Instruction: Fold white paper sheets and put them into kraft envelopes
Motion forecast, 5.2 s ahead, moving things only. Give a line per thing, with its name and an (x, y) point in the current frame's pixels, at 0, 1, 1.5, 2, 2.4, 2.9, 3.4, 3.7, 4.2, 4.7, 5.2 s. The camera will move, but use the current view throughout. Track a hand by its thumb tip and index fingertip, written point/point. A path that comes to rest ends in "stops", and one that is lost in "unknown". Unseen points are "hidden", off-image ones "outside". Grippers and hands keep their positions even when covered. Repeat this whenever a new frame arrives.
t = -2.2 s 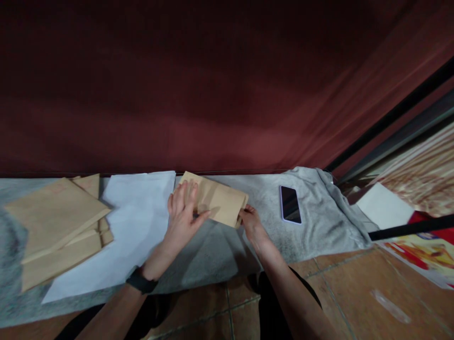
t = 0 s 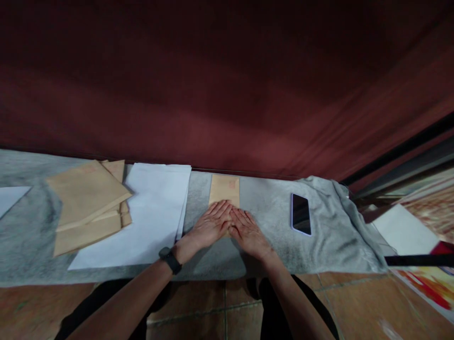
left hand: (229, 222)/(232, 207) (218, 240)/(232, 234) (223, 215)/(229, 204) (223, 202)/(229, 190) (224, 199)/(228, 189) (223, 200)/(225, 188) (219, 201)/(218, 189) (217, 203)/(217, 189) (219, 214)/(219, 199) (226, 229)/(230, 212) (228, 244)/(233, 220)
right hand: (231, 229)/(229, 212) (243, 205)/(229, 207) (227, 214)/(225, 199) (230, 203)/(231, 191) (229, 203)/(229, 191) (228, 207)/(230, 194) (232, 210)/(235, 197) (234, 211)/(236, 198) (234, 221)/(234, 205) (231, 216)/(230, 201) (229, 195)/(228, 183)

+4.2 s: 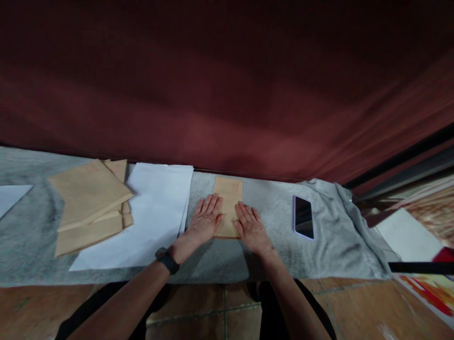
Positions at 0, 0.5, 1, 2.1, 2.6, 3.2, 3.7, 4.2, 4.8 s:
left hand: (221, 216)/(221, 200) (228, 231)/(232, 214) (230, 247)/(235, 223) (217, 233)/(230, 231) (225, 209)/(230, 198) (232, 235)/(232, 213) (230, 239)/(231, 218) (227, 235)/(232, 219) (218, 230)/(225, 216)
right hand: (236, 223)/(236, 207) (233, 218)/(232, 203) (231, 197)/(230, 184) (227, 222)/(224, 206) (225, 236)/(223, 217) (231, 240)/(222, 232) (232, 235)/(226, 233) (231, 234)/(228, 235) (235, 233)/(230, 233)

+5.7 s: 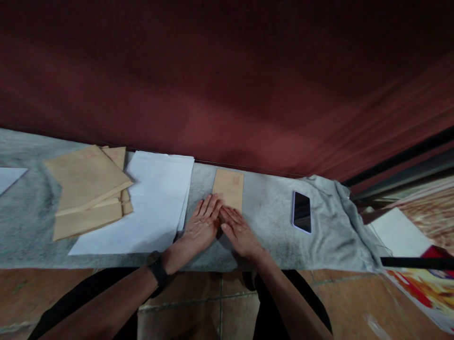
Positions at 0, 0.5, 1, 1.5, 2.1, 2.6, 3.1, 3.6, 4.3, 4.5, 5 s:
kraft envelope: (228, 196) (228, 196) (228, 196) (227, 192) (229, 192) (240, 188) (232, 203) (228, 207) stops
left hand: (214, 220)/(221, 203) (217, 219)/(218, 204) (216, 221)/(218, 197) (216, 220)/(213, 192) (220, 207)/(208, 181) (235, 218)/(235, 205) (224, 222)/(220, 199) (215, 227)/(221, 208) (224, 223)/(224, 205) (225, 224)/(224, 204) (224, 211)/(227, 198)
right hand: (223, 226)/(220, 209) (227, 204)/(230, 190) (225, 202)/(230, 189) (218, 219)/(222, 200) (223, 219)/(226, 198) unknown

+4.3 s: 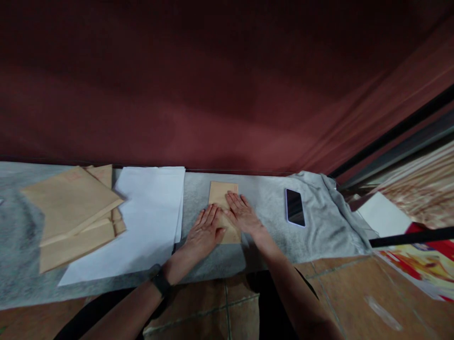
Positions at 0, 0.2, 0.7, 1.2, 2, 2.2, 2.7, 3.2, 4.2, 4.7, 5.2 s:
left hand: (221, 229)/(220, 211) (222, 229)/(220, 210) (220, 217)/(222, 203) (227, 230)/(226, 209) (223, 253)/(226, 228) (222, 258)/(223, 231) (220, 238)/(221, 221) (228, 213)/(235, 203) (232, 220)/(232, 205) (229, 233)/(227, 214) (226, 242)/(225, 219)
right hand: (226, 212)/(226, 197) (226, 217)/(225, 201) (224, 229)/(224, 210) (223, 247)/(221, 223) (224, 259)/(226, 231) (229, 258)/(231, 231) (239, 235)/(236, 219) (229, 226)/(229, 211) (232, 232)/(234, 218) (239, 230)/(239, 218) (241, 224)/(238, 221)

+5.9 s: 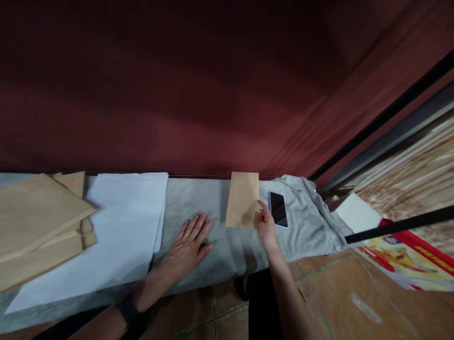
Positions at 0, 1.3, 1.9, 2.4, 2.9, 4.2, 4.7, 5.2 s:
white paper sheet: (116, 236) (116, 236) (112, 231) (113, 232) (112, 232) (108, 227) (202, 229) (204, 227)
left hand: (210, 246)/(211, 223) (180, 233)/(178, 216) (149, 244)/(156, 238) (145, 262)/(149, 238) (138, 249)/(147, 243) (163, 228)/(157, 237) (185, 217)/(192, 214) (156, 232)/(165, 228)

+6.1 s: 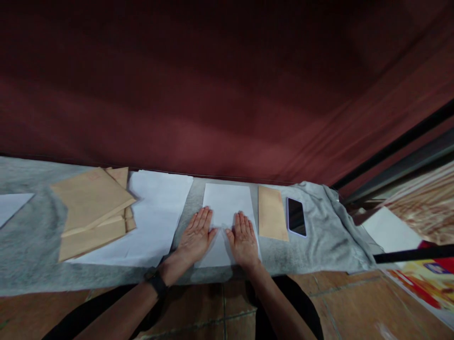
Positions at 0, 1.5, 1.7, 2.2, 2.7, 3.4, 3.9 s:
left hand: (214, 229)/(210, 212) (215, 199)/(211, 188) (212, 199)/(207, 188) (222, 228)/(226, 210) (220, 238)/(216, 218) (222, 255)/(228, 234) (224, 262)/(234, 242)
right hand: (228, 231)/(237, 215) (233, 197)/(241, 189) (236, 199)/(245, 191) (227, 232)/(231, 213) (230, 239)/(236, 220) (239, 238)/(241, 220) (243, 221)/(245, 211)

